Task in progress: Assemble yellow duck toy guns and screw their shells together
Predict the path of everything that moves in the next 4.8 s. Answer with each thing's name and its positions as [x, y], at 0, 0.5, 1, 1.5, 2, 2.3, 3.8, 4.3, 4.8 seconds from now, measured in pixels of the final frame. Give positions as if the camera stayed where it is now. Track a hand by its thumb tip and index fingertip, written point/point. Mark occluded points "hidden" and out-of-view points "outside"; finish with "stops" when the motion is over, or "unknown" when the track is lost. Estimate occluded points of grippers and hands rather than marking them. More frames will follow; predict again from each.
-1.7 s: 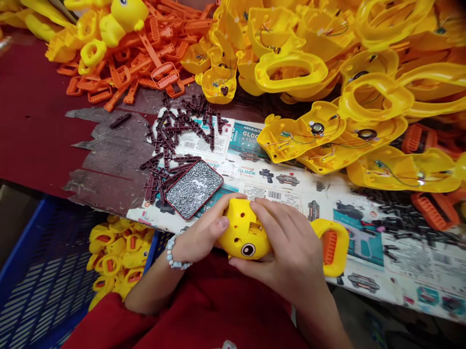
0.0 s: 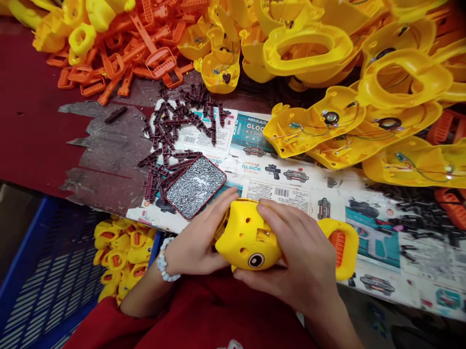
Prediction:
yellow duck toy gun: [268, 238] [264, 237] [263, 238] [276, 246] [263, 242] [258, 244] hidden hidden [118, 262]
left hand: [239, 256]/[244, 198] [232, 246]/[239, 199] [232, 255]/[237, 199] [237, 283]/[240, 219] [244, 284]/[233, 191] [234, 292]/[233, 196] unknown
right hand: [236, 260]/[256, 212] [237, 252]/[251, 211] [234, 252]/[250, 210] [272, 248]/[275, 215] [272, 240]/[266, 215] [273, 241]/[263, 218] unknown

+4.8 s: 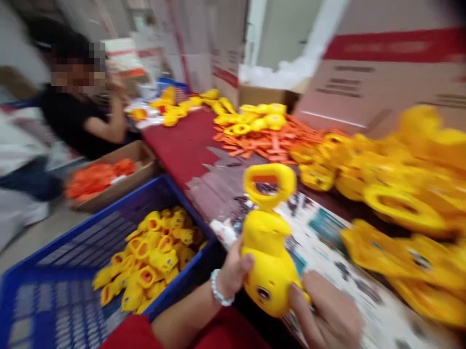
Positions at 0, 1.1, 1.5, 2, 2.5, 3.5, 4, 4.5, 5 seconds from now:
yellow duck toy gun: [267, 244] [375, 329] [364, 322] [364, 307] [358, 303] [351, 247] [342, 247] [329, 242] [375, 320]
left hand: [261, 256]/[276, 243] outside/[351, 283] [351, 336]/[351, 288] [351, 334]/[337, 257] [356, 325]/[339, 258] [314, 241]/[326, 246] [299, 244]/[311, 250] unknown

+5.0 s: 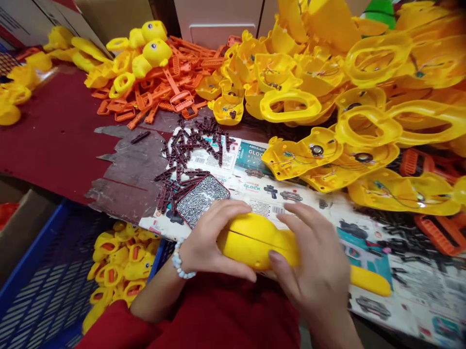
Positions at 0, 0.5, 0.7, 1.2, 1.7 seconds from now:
yellow duck toy gun: [277, 247] [264, 241] [269, 241] [283, 237] [279, 267]
left hand: [258, 283]/[253, 214] [259, 258]/[258, 215] [259, 255]/[259, 216] [245, 276]/[237, 196] [299, 321]/[301, 224]
right hand: [286, 263]/[287, 238] [275, 245]/[271, 220] [275, 243]/[275, 227] [319, 231]/[298, 222] unknown

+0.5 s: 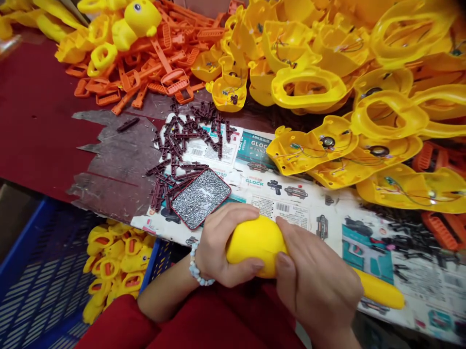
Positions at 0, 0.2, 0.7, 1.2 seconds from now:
yellow duck toy gun: [273, 248] [278, 247] [293, 241] [300, 291]
left hand: [269, 271]/[265, 218] [270, 267]/[266, 219] [251, 288]/[240, 195] outside/[336, 244]
right hand: [285, 252]/[279, 222] [283, 248]/[283, 229] [337, 237]/[311, 225] unknown

